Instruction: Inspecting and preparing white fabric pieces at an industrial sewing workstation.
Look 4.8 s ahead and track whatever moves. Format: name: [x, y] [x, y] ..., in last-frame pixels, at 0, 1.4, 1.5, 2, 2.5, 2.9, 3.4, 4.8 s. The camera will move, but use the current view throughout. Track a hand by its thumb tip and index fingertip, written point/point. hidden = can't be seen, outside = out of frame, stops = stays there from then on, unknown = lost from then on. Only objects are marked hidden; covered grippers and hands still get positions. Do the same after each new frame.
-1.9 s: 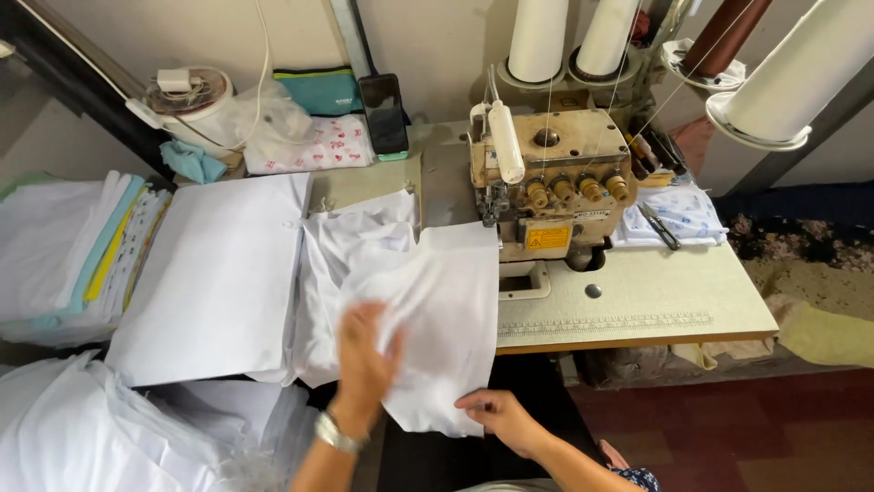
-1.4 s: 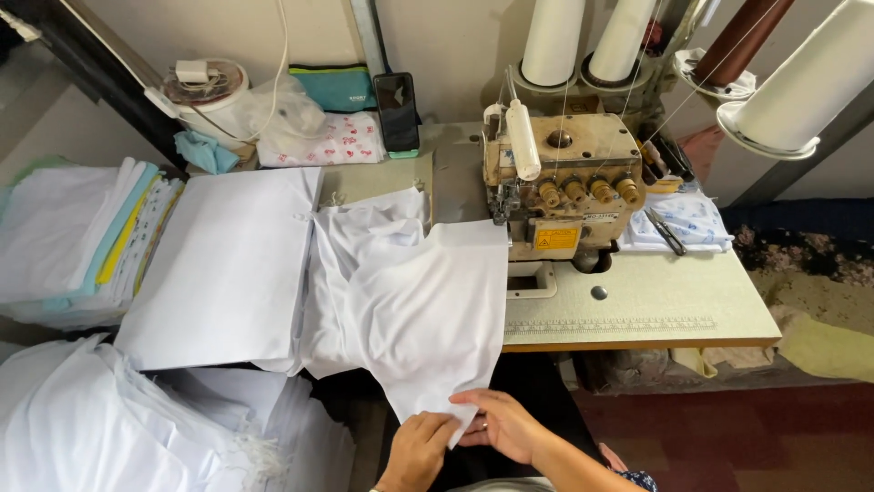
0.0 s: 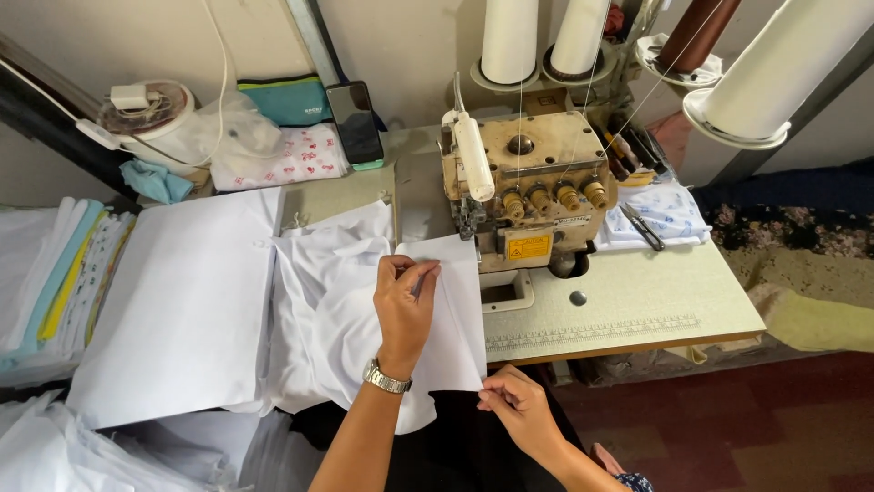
white fabric piece: [434, 328] [433, 322] [433, 319] [429, 301] [425, 287] [420, 281] [416, 270] [389, 285]
left hand: [433, 268]/[436, 261] [431, 253]/[434, 248] [432, 250]/[433, 246] [432, 226]/[424, 224] [428, 235]/[427, 219] [427, 221]/[420, 207] [415, 206]/[408, 185] [346, 240]/[317, 223]
right hand: [483, 395]/[480, 394] [479, 385]/[476, 385] [479, 381]/[476, 381] [478, 349]/[476, 344] [473, 313]/[470, 309] [472, 288]/[470, 284] [472, 263]/[466, 255] [468, 298]/[461, 283]

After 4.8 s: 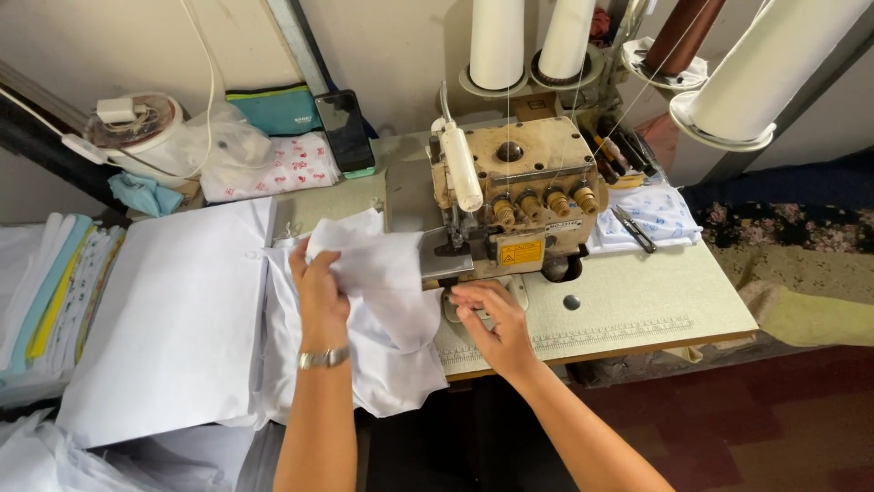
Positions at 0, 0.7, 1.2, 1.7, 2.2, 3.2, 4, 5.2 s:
white fabric piece: [382, 294] [445, 337] [419, 376] outside [408, 421] [397, 334] [408, 334] [400, 353]
left hand: [338, 250]/[309, 233] [421, 330]/[421, 314] [390, 329]/[381, 324] outside/[400, 465] [386, 434]/[413, 388] [443, 301]/[444, 273] [449, 285]/[443, 258] [419, 467]/[430, 463]
right hand: [461, 306]/[453, 291] [482, 265]/[476, 255] [433, 491]/[424, 420] [444, 488]/[458, 467] [401, 432]/[394, 361] [454, 262]/[458, 261] [466, 302]/[469, 288] [454, 442]/[434, 428]

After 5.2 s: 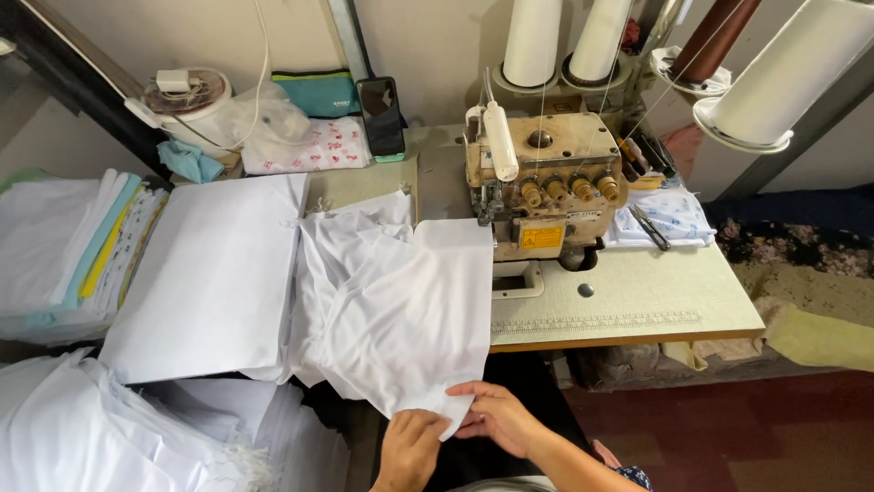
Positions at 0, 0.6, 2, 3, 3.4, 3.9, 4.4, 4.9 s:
white fabric piece: [423, 321] [437, 303] [456, 292] [456, 272] [453, 264] [448, 259] [441, 252] [435, 247]
left hand: [436, 426]/[447, 422] [429, 281]/[431, 280] [459, 242]/[461, 237] [457, 217]/[454, 212] [457, 224]/[459, 213] [456, 218]/[456, 199] [453, 206]/[449, 187] [440, 199]/[431, 182]
right hand: [469, 409]/[450, 395] [484, 371]/[480, 371] [493, 368]/[493, 370] [492, 321]/[493, 318] [489, 299]/[490, 296] [493, 274]/[494, 271] [494, 253]/[495, 250] [498, 241]/[493, 229]

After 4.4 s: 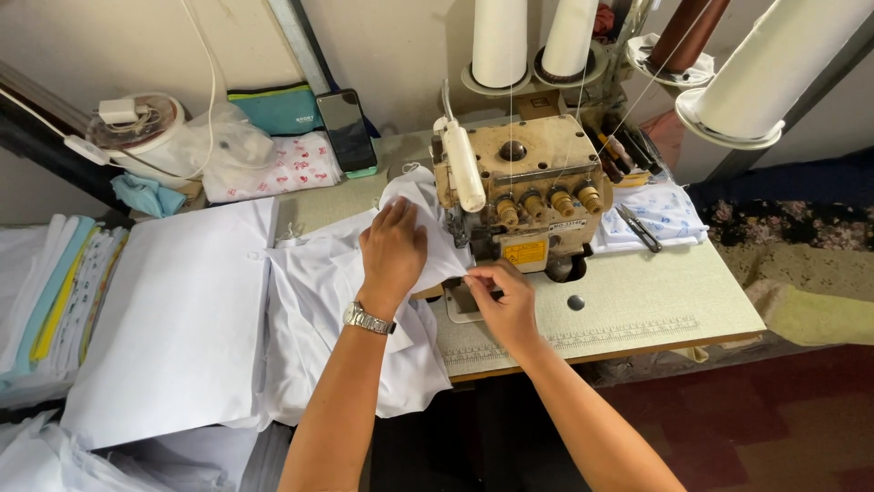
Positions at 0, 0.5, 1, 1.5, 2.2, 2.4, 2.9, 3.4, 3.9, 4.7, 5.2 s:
white fabric piece: [412, 280] [406, 273] [402, 274] [398, 280] [435, 342] [461, 324] [468, 340] [488, 409] [316, 464] [341, 327] [341, 327]
left hand: [422, 228]/[417, 206] [408, 220]/[397, 201] [397, 216]/[389, 208] [379, 217]/[376, 212] [436, 349]/[428, 332] [450, 345]/[444, 338] [458, 346]/[461, 342] [417, 433]/[419, 422] [194, 401]/[219, 402] [228, 421]/[219, 391] [205, 411]/[197, 400]
right hand: [467, 277]/[469, 275] [471, 264]/[464, 252] [472, 300]/[467, 284] [476, 333]/[467, 324] [460, 300]/[453, 299] [491, 264]/[486, 265] [504, 320]/[506, 274] [567, 406]/[566, 416] [393, 374]/[393, 359] [299, 364]/[266, 340] [213, 420]/[224, 399]

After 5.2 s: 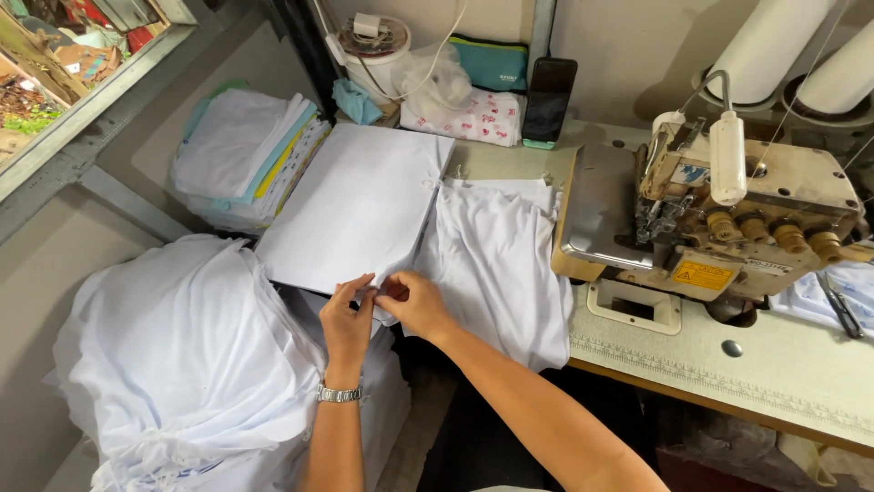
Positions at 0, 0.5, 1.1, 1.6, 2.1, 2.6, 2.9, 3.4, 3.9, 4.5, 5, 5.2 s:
white fabric piece: [358, 208] [357, 208] [358, 209] [358, 208] [358, 207] [358, 207] [358, 207] [357, 203] [216, 142] [526, 391] [527, 348] [536, 333]
left hand: [373, 290]/[374, 278] [372, 286]/[376, 283] [366, 287]/[368, 284] [369, 291]/[371, 286] [372, 289]/[374, 286] [369, 285]/[373, 283] [316, 248]/[323, 250] [265, 200]/[264, 203] [98, 101]/[125, 117] [532, 275]/[533, 264] [541, 270]/[546, 259] [637, 170]/[636, 174]
right hand: [372, 301]/[382, 288] [380, 286]/[384, 283] [375, 289]/[379, 284] [380, 287]/[380, 283] [385, 289]/[385, 287] [402, 306]/[389, 290] [407, 318]/[389, 299] [415, 321]/[389, 296] [452, 349]/[433, 329] [551, 360]/[542, 278] [585, 396]/[600, 392] [606, 337]/[604, 347]

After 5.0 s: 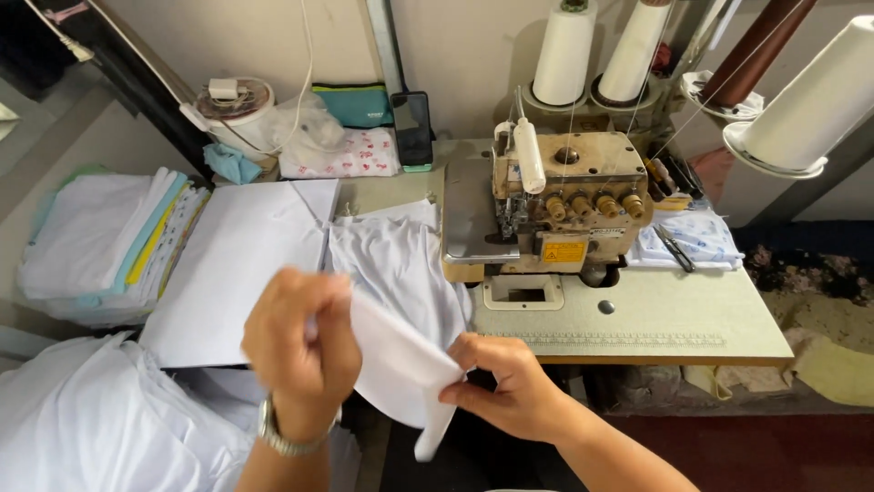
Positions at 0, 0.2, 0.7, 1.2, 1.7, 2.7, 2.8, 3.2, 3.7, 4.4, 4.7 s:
white fabric piece: [399, 362] [424, 344] [447, 318] [454, 320] [452, 317] [447, 326] [449, 325] [453, 318] [470, 311] stops
left hand: [335, 293]/[338, 283] [437, 185]/[439, 187] [494, 231]/[474, 235] [491, 254]/[489, 239] [488, 254]/[485, 236] [464, 424]/[470, 422] [446, 424]/[455, 419] [405, 366]/[410, 362] [474, 262]/[474, 261] [474, 258]/[476, 253] [475, 258]/[477, 251]
right hand: [439, 391]/[453, 384] [473, 331]/[476, 341] [492, 352]/[494, 357] [500, 357]/[499, 356] [500, 350]/[500, 347] [484, 401]/[467, 395] [495, 407]/[472, 397] [496, 390]/[493, 383] [507, 381]/[504, 380] stops

